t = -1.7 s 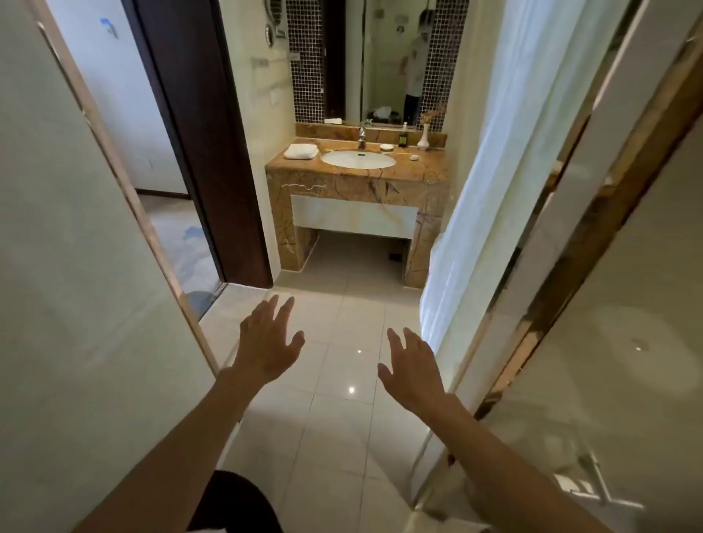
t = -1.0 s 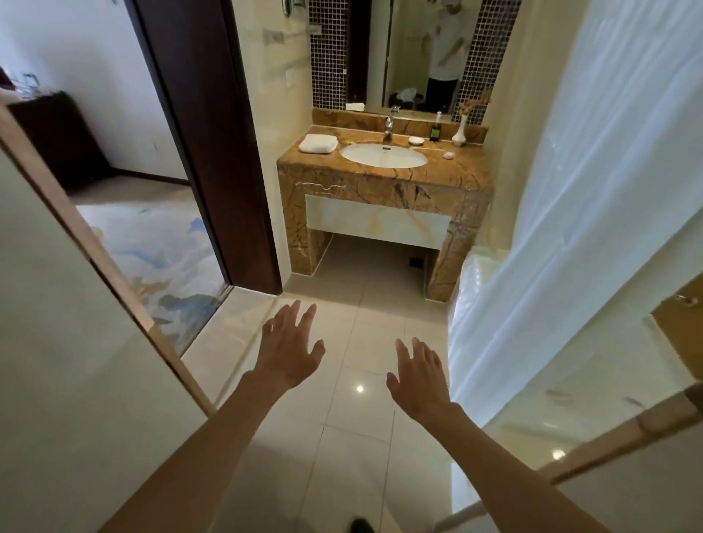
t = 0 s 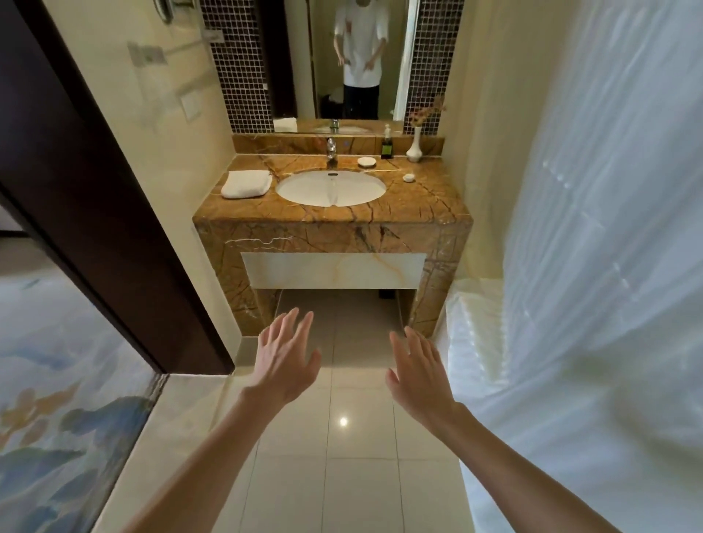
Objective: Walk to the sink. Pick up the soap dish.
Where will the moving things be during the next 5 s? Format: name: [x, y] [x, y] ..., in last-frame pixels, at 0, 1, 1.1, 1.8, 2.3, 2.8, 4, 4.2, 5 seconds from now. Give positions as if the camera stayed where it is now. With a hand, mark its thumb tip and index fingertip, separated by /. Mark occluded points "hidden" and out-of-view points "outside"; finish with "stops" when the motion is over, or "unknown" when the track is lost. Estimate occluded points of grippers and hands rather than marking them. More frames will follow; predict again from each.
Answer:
white ceramic soap dish: [366, 162] [366, 162] [366, 162] [366, 162] [366, 162] [366, 162] [366, 162] [364, 162] [341, 174]
left hand: [319, 346]/[308, 309] [354, 207]/[346, 188] [355, 200]/[346, 183] [351, 160]/[345, 150] [353, 151]/[347, 144] [346, 151]/[338, 145] [336, 160]/[331, 157] [333, 161]/[328, 158] [316, 170]/[309, 166]
right hand: [394, 375]/[396, 341] [394, 219]/[398, 203] [392, 211]/[397, 197] [382, 166]/[383, 154] [380, 156]/[381, 148] [374, 158]/[374, 158] [374, 166]/[373, 168] [374, 166]/[372, 167] [350, 175]/[345, 173]

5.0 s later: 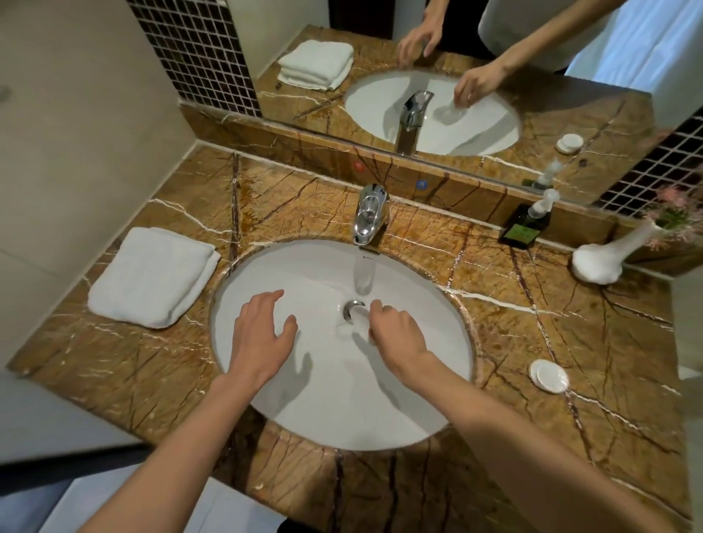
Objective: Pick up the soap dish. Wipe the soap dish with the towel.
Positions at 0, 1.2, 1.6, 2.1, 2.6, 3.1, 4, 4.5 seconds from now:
white ceramic soap dish: [364, 322] [283, 290] [222, 276] [210, 266] hidden hidden hidden hidden
left hand: [290, 317]/[282, 291] [200, 292]/[189, 279] [183, 274]/[159, 259] [149, 254]/[141, 250] [195, 278]/[199, 258] [181, 289]/[192, 282] [181, 299]/[181, 291] [180, 288]/[189, 276]
right hand: [387, 325]/[379, 311] [308, 292]/[312, 292] [247, 278]/[251, 279] [235, 269]/[238, 271] [210, 270]/[212, 267] [215, 273]/[220, 273] stops

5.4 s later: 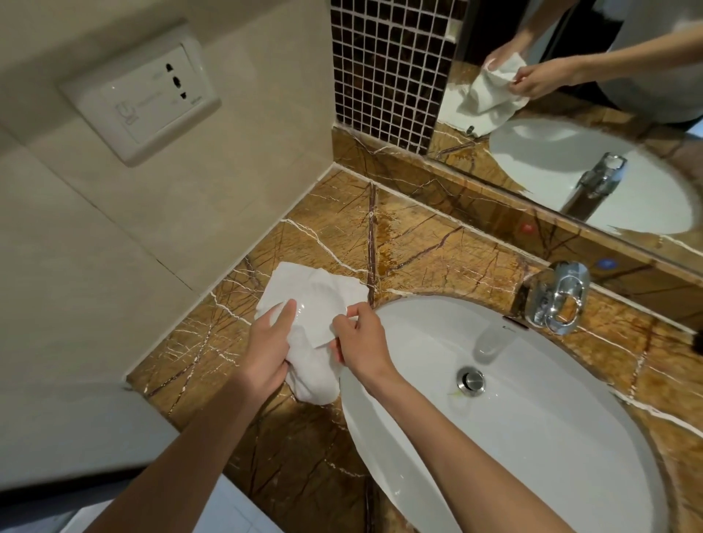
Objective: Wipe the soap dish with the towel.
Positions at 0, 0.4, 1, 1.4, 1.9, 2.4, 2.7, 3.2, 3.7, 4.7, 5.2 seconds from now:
white ceramic soap dish: [320, 313] [319, 319] [322, 303] [336, 311] [364, 313] [365, 328] [369, 335] [389, 315] [393, 309] [362, 334] [381, 322]
white folded towel: [309, 330] [308, 338] [307, 334] [311, 330] [319, 329] [324, 332] [327, 335] [326, 334] [334, 335] [322, 337] [325, 327]
left hand: [296, 301]/[308, 301] [307, 315]/[318, 317] [315, 305]/[324, 302] [316, 327]/[323, 317] [327, 322]/[338, 328] [334, 321]/[351, 316] [337, 331]/[351, 331] [348, 343]/[354, 320] [350, 345]/[357, 327] [343, 329]/[343, 323] [366, 327]/[368, 316]
right hand: [339, 320]/[342, 319] [341, 315]/[337, 318] [305, 332]/[309, 308] [339, 326]/[354, 342] [371, 322]/[360, 324] [375, 325]/[379, 336] [379, 331]/[375, 338] [376, 332]/[372, 332] [383, 328]/[377, 330] [376, 333]/[374, 321] [384, 327]/[375, 323]

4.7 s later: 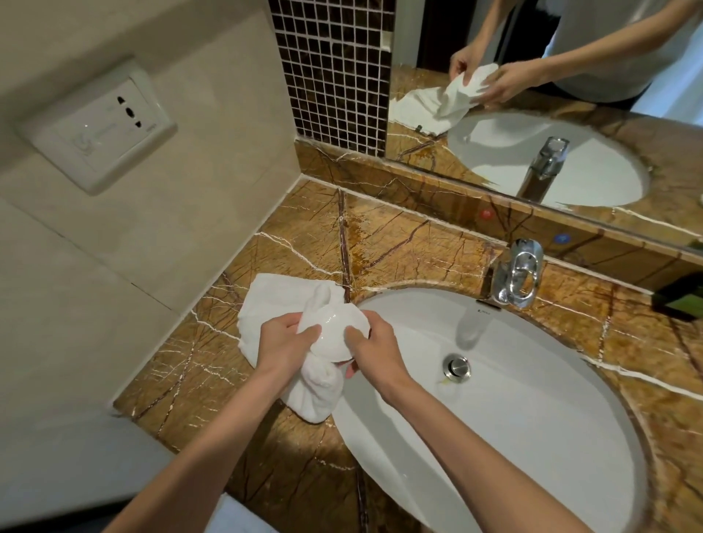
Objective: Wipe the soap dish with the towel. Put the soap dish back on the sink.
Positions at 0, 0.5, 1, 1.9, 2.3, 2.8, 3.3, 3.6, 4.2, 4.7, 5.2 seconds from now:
white ceramic soap dish: [337, 331] [354, 317] [355, 324] [406, 324] [434, 325] [537, 367] [655, 362] [634, 341] [630, 337] [640, 339] [640, 339]
white folded towel: [293, 335] [296, 329] [297, 339] [282, 333] [281, 329] [265, 315] stops
left hand: [319, 328]/[317, 322] [339, 323]/[342, 313] [295, 292]/[280, 268] [311, 292]/[298, 286] [316, 294]/[305, 280] [515, 351]/[517, 362] [620, 352]/[639, 368] [608, 337]/[614, 349] [620, 334]/[601, 344] outside outside
right hand: [350, 328]/[349, 317] [357, 321]/[349, 319] [374, 321]/[362, 308] [426, 330]/[419, 307] [453, 336]/[446, 313] [558, 382]/[553, 367] outside outside outside outside outside

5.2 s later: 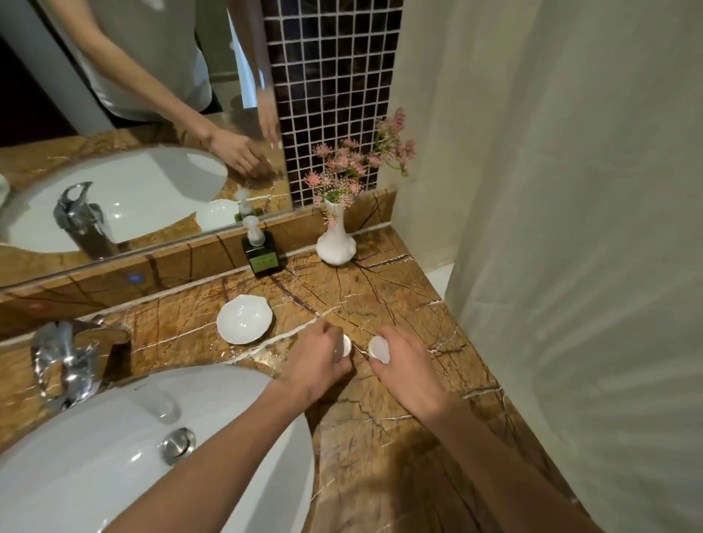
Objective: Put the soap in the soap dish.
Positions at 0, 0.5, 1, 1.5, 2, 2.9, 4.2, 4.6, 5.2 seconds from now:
small round white soap: [379, 349] [301, 327] [280, 322] [247, 316] [248, 317] [233, 311] [234, 319] [247, 315] [250, 315]
small round white soap: [344, 346] [243, 316] [254, 317] [234, 330] [236, 332] [225, 326] hidden hidden hidden
left hand: [349, 357]/[341, 333] [246, 325]/[235, 310] [254, 324]/[246, 314] [243, 333]/[233, 307] [248, 331]/[237, 310] [244, 326]/[232, 299] [241, 318]/[226, 313] [256, 322]/[236, 301] [259, 326]/[239, 300]
right hand: [370, 355]/[374, 321] [294, 337]/[295, 298] [275, 329]/[275, 292] [244, 325]/[237, 291] [248, 327]/[235, 295] [230, 319]/[233, 303] [246, 328]/[243, 298] [273, 314]/[259, 289] [273, 320]/[263, 297]

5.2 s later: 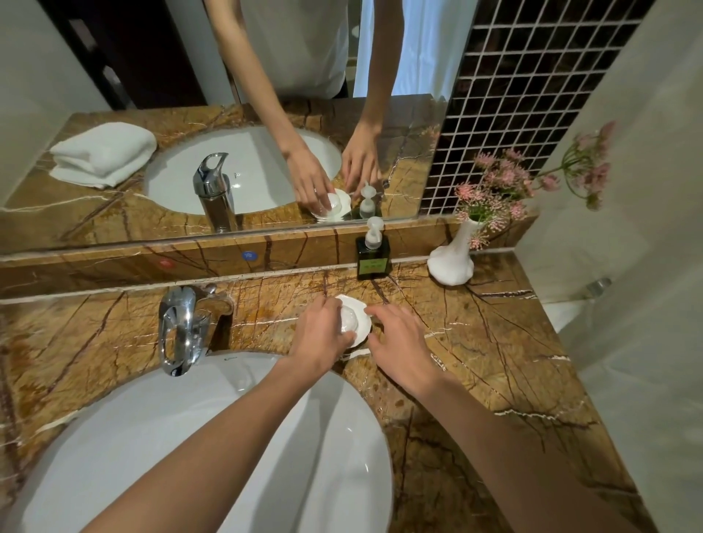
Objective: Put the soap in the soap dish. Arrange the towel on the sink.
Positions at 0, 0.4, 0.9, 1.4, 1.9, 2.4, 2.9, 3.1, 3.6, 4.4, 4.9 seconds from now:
white folded towel: outside outside outside outside [16, 503] [26, 508] [12, 520] outside [26, 521] [21, 525] [24, 526]
left hand: [355, 333]/[339, 299] [334, 316]/[325, 296] [234, 393]/[226, 356] outside outside outside outside outside outside outside outside
right hand: [371, 331]/[365, 304] [358, 330]/[357, 298] [255, 381]/[247, 345] outside/[17, 483] outside outside outside outside outside outside outside

